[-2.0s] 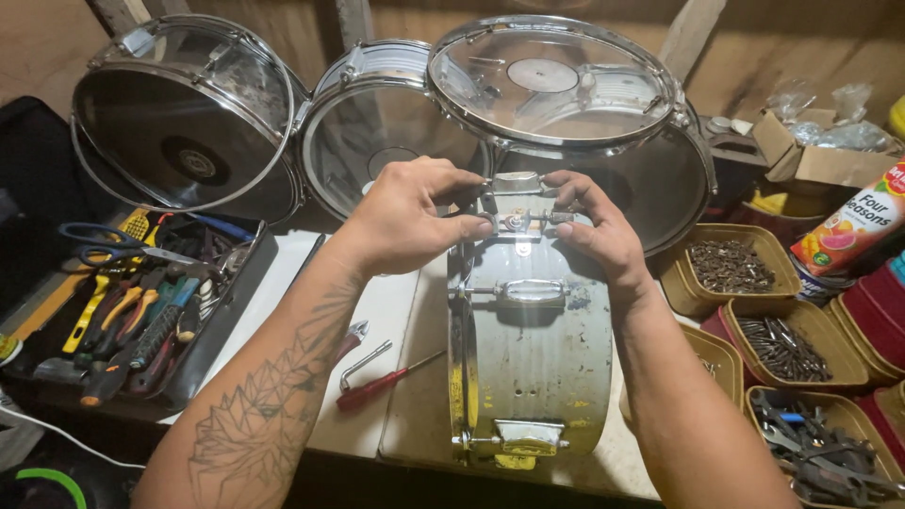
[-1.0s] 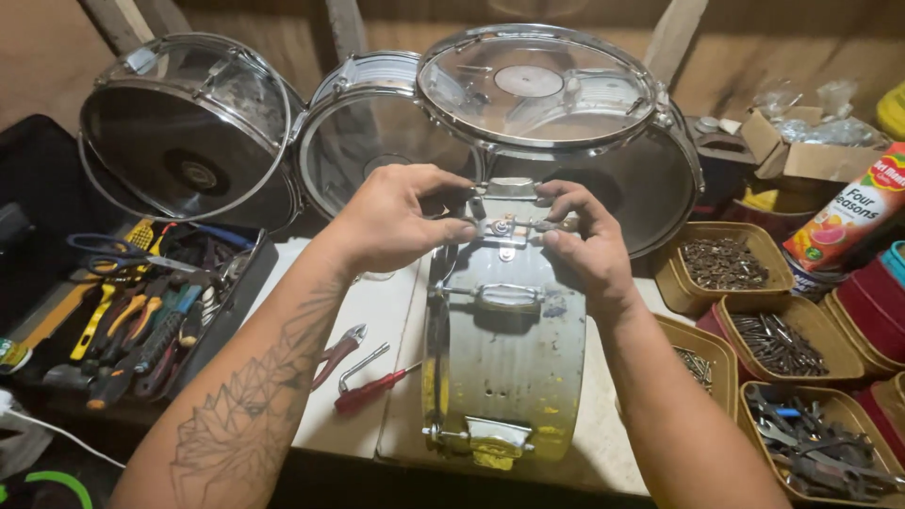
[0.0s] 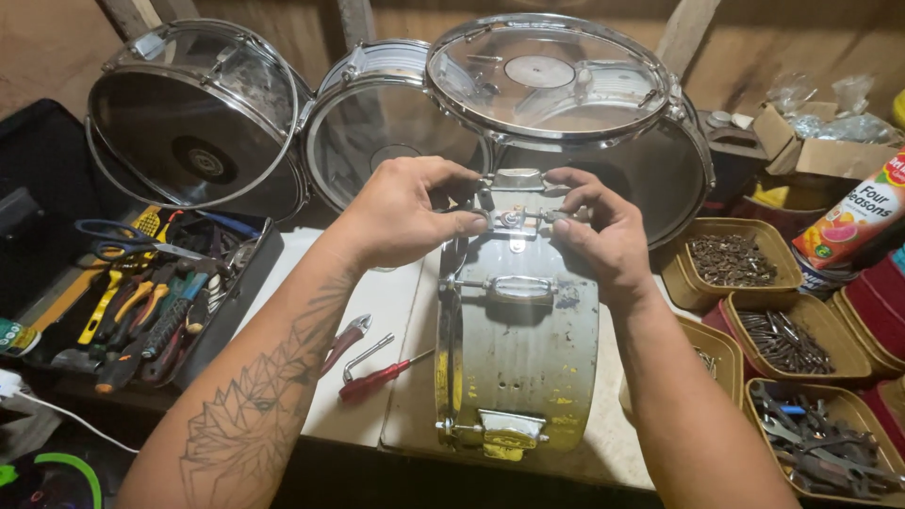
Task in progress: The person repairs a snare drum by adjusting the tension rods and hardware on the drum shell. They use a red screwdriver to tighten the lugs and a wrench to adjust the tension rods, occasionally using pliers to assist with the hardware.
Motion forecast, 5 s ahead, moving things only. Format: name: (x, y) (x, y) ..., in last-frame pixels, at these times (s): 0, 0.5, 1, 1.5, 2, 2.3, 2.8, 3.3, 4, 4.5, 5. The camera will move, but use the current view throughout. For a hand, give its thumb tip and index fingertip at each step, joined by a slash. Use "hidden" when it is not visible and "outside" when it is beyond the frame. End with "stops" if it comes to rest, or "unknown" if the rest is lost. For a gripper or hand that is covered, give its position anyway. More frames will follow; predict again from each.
left hand: (478, 223)/(479, 179) (475, 223)/(474, 181) (473, 222)/(470, 182) (472, 221)/(469, 181) (473, 224)/(470, 184) (474, 223)/(471, 183) (471, 224)/(472, 183) (480, 223)/(469, 179) (462, 191)/(461, 170) stops
right hand: (557, 228)/(565, 216) (551, 222)/(556, 216) (554, 211)/(556, 214) (549, 213)/(551, 211) (550, 215)/(551, 211) (551, 209)/(551, 218) (547, 226)/(556, 206) (553, 222)/(561, 212) (548, 214)/(556, 198) (555, 205)/(559, 200) (553, 203)/(561, 203)

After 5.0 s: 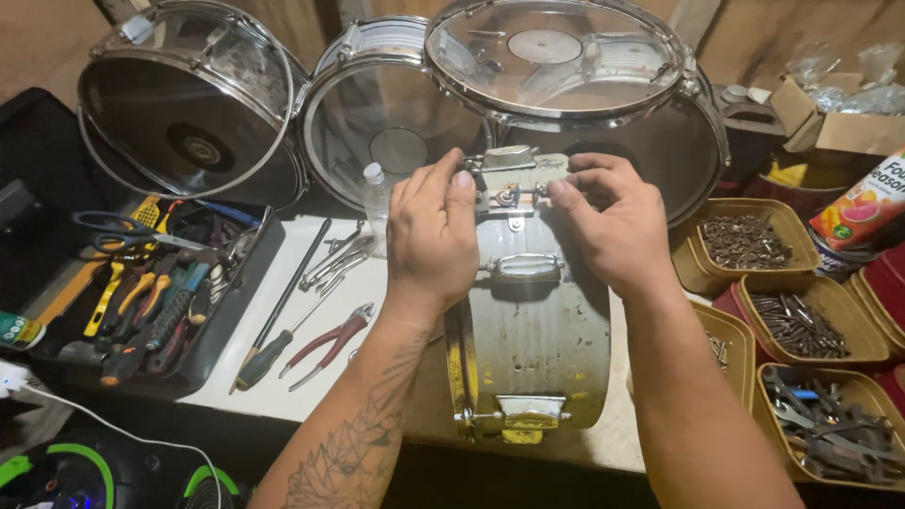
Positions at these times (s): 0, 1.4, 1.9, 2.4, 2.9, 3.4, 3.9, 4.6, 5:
left hand: (460, 175)/(459, 151) (455, 180)/(457, 157) (457, 181)/(453, 156) (455, 182)/(455, 157) (472, 219)/(461, 161) (477, 215)/(472, 166) (478, 216)/(477, 164) (467, 202)/(474, 177) (470, 238)/(476, 191)
right hand: (554, 187)/(563, 186) (556, 186)/(562, 186) (557, 189)/(562, 187) (557, 189)/(562, 186) (558, 210)/(560, 179) (552, 202)/(554, 168) (550, 204)/(553, 167) (549, 215)/(553, 171) (562, 219)/(573, 157)

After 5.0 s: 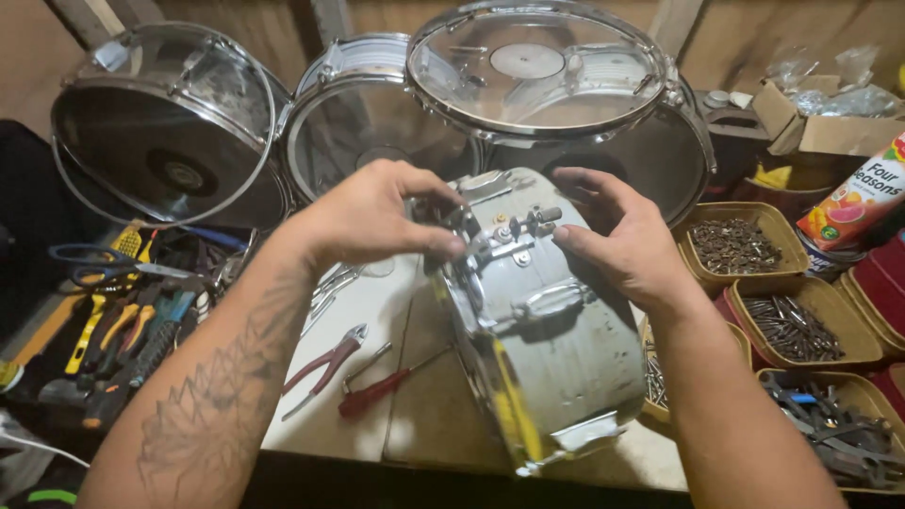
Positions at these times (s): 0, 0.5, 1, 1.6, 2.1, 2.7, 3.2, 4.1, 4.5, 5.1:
worn grey and yellow snare drum: (537, 318) (536, 310) (522, 311) (512, 306) (547, 330) (543, 333) (531, 335) (518, 339) stops
left hand: (461, 261)/(465, 212) (516, 294)/(476, 269) (474, 287)/(477, 255) (480, 269)/(490, 204) (480, 258)/(467, 207) (484, 248)/(475, 197) (483, 230)/(485, 204) (497, 245)/(472, 203) (487, 242)/(467, 211) (494, 244)/(454, 228)
right hand: (553, 236)/(562, 173) (545, 304)/(580, 197) (544, 282)/(564, 198) (530, 269)/(556, 195) (559, 293)/(587, 230) (580, 289)/(581, 225) (575, 280)/(582, 219) (582, 274)/(576, 218) (583, 270)/(595, 210) (581, 270)/(590, 212)

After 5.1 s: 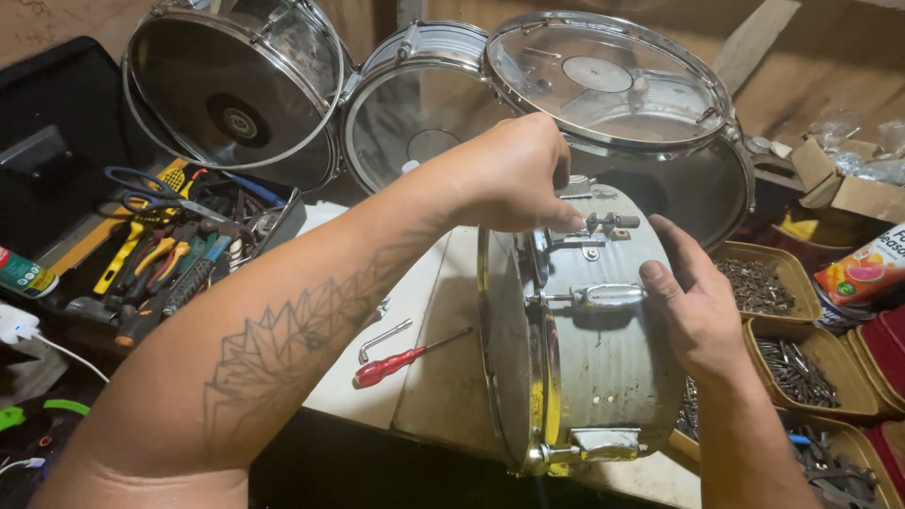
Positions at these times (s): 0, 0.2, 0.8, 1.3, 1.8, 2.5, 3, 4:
worn grey and yellow snare drum: (580, 324) (581, 326) (588, 327) (595, 329) (597, 336) (601, 331) (597, 330) (582, 326)
left hand: (579, 229)/(542, 209) (580, 234)/(542, 210) (580, 234)/(551, 205) (582, 231)/(557, 206) (599, 224)/(581, 204) (595, 221)/(572, 170) (545, 203)/(524, 225) (628, 201)/(584, 213)
right hand: (651, 268)/(656, 220) (651, 264)/(658, 220) (639, 271)/(647, 230) (643, 267)/(652, 227) (644, 242)/(662, 188) (581, 229)/(588, 125) (572, 215)/(593, 130) (662, 282)/(690, 251)

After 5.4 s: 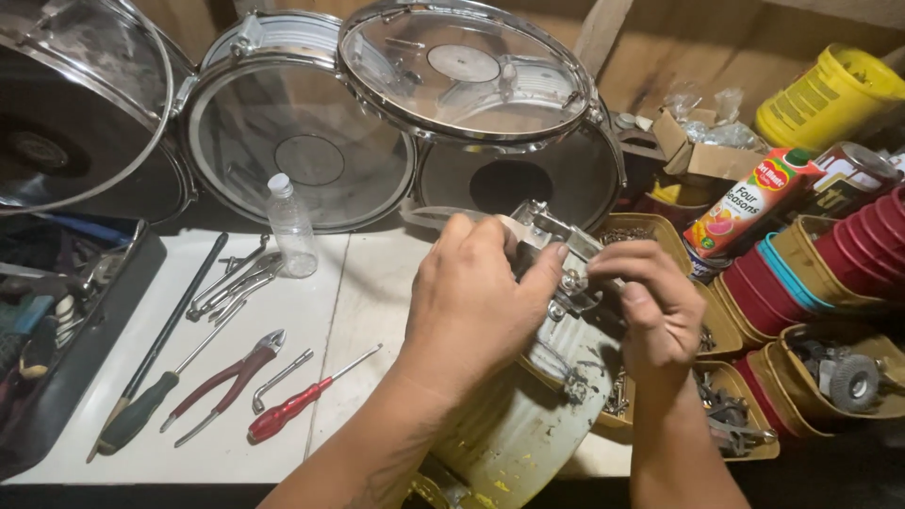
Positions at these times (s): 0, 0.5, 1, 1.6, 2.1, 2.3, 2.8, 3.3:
worn grey and yellow snare drum: (523, 361) (456, 347) (435, 336) (444, 349) (454, 342) (448, 347) (438, 346) (423, 343)
red-handled cutting pliers: (233, 382) (233, 382) (214, 383) (216, 364) (285, 371) (344, 361) (400, 313) (388, 300)
left hand: (558, 251)/(515, 268) (424, 211)/(404, 235) (290, 420)/(272, 390) (215, 388)/(230, 350) (302, 479)/(341, 431) (307, 444)/(354, 420) (323, 359)/(323, 319) (357, 405)/(321, 308)
right hand: (629, 290)/(599, 274) (571, 260)/(540, 255) (533, 239)/(503, 236) (556, 244)/(514, 243) (572, 230)/(506, 241) (565, 238)/(496, 249) (555, 242)/(484, 246) (527, 226)/(455, 239)

